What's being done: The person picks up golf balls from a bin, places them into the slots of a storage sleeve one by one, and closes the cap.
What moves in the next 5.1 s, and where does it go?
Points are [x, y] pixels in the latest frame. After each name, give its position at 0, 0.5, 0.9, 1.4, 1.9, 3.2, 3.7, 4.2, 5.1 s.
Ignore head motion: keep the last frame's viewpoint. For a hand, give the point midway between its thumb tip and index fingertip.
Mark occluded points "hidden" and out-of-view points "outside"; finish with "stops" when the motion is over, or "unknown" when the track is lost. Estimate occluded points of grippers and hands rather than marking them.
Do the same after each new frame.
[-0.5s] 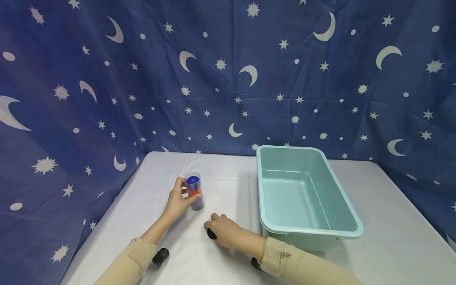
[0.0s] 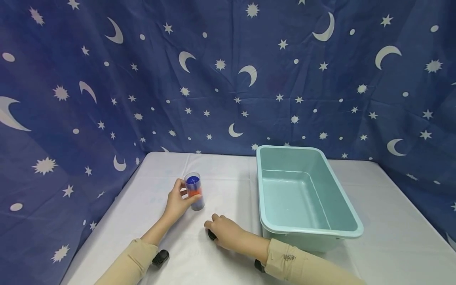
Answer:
black round sleeve cap: [212, 234] [211, 240] [214, 248] [213, 227] [212, 187] [190, 176] stops
right hand: [211, 236] [209, 241] [213, 247] [215, 228] [209, 187] [188, 174] [190, 180] [192, 181] [193, 183]

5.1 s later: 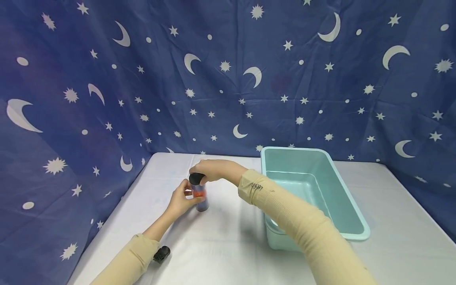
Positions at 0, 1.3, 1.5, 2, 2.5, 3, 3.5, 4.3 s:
left hand: [198, 193] [198, 187] [199, 186] [199, 186] [194, 181] [190, 181] [193, 183] unknown

